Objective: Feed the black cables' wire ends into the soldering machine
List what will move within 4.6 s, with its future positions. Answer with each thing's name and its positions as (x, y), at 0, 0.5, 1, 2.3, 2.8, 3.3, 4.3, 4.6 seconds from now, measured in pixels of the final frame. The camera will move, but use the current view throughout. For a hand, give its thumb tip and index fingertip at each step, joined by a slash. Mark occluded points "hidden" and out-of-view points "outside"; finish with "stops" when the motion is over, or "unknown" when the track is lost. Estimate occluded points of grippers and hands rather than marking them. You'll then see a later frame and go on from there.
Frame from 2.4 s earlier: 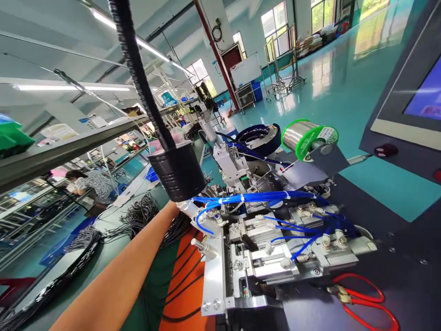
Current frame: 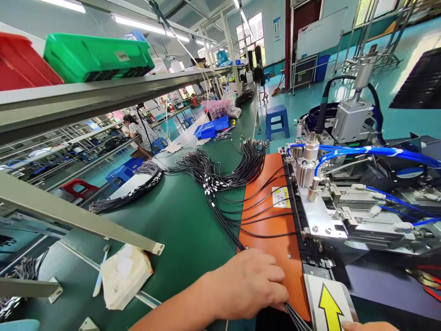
black cable with colored wire ends: (288, 308) (320, 284) (337, 272) (333, 272) (332, 270) (334, 273) (328, 264) (324, 259)
left hand: (290, 312)/(278, 301) (312, 284)/(316, 277) (332, 277)/(331, 281) (331, 279)/(322, 288) (329, 277)/(329, 281) (330, 280)/(326, 284) (315, 266)/(327, 266) (303, 263)/(323, 263)

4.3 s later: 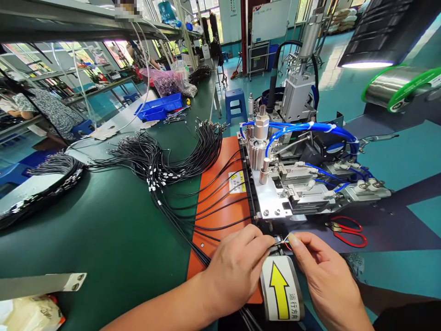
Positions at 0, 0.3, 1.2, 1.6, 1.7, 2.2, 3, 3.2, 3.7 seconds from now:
left hand: (267, 251)/(277, 247) (257, 250)/(273, 244) (257, 249)/(270, 244) stops
right hand: (289, 238)/(285, 236) (285, 234)/(282, 235) (283, 234)/(281, 237) (283, 234)/(282, 238) (283, 234)/(281, 240) (282, 233)/(279, 235) (284, 242)/(285, 249) (285, 241)/(287, 249) (287, 235)/(281, 234)

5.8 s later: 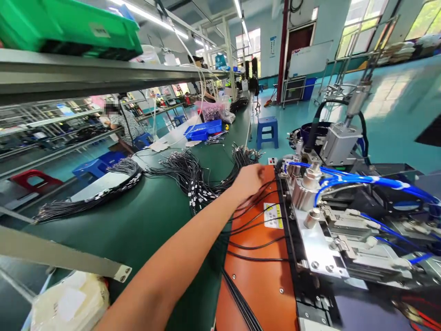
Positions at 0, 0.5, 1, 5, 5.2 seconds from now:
black cable with metal connector: (265, 184) (264, 159) (242, 226) hidden hidden
left hand: (264, 176)/(266, 172) (270, 157)/(265, 157) (261, 262)/(244, 266) (322, 320)/(323, 318) (320, 318)/(319, 320)

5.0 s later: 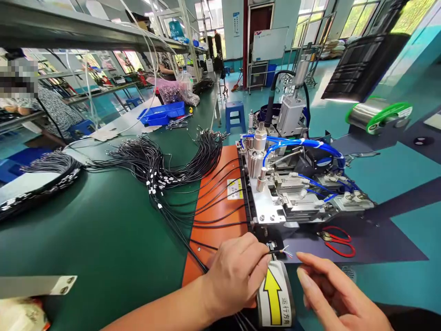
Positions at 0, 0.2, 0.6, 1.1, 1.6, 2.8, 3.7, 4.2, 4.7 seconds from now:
black cable with colored wire ends: (274, 252) (272, 251) (270, 252) (269, 252) (268, 254) (281, 271) (276, 268) stops
left hand: (268, 260)/(269, 259) (266, 259)/(266, 261) (263, 258)/(261, 265) (263, 260)/(260, 267) (263, 261)/(260, 270) (275, 278)/(276, 277) (275, 276)/(269, 281) stops

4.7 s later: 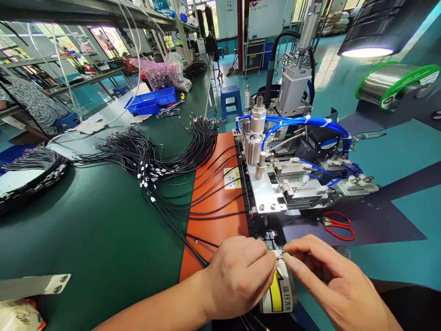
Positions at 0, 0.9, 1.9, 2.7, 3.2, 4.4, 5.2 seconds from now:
black cable with colored wire ends: (278, 258) (277, 255) (273, 235) stops
left hand: (276, 269)/(270, 271) (275, 267)/(272, 266) (263, 246)/(273, 238) (263, 244)/(270, 238) stops
right hand: (289, 263)/(286, 254) (286, 254)/(281, 261) (281, 227)/(279, 239) (279, 229)/(277, 238) (278, 229)/(277, 237) (277, 228)/(277, 240) (277, 238)/(275, 243)

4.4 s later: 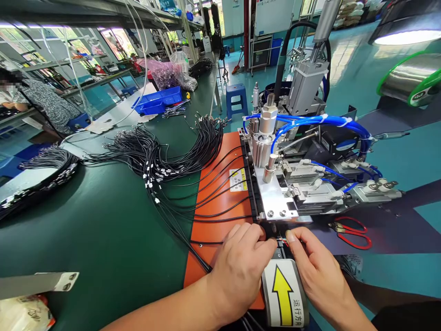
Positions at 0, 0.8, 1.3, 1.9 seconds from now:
right hand: (286, 234)/(286, 247) (286, 246)/(284, 250) (290, 242)/(289, 252) (287, 239)/(284, 236)

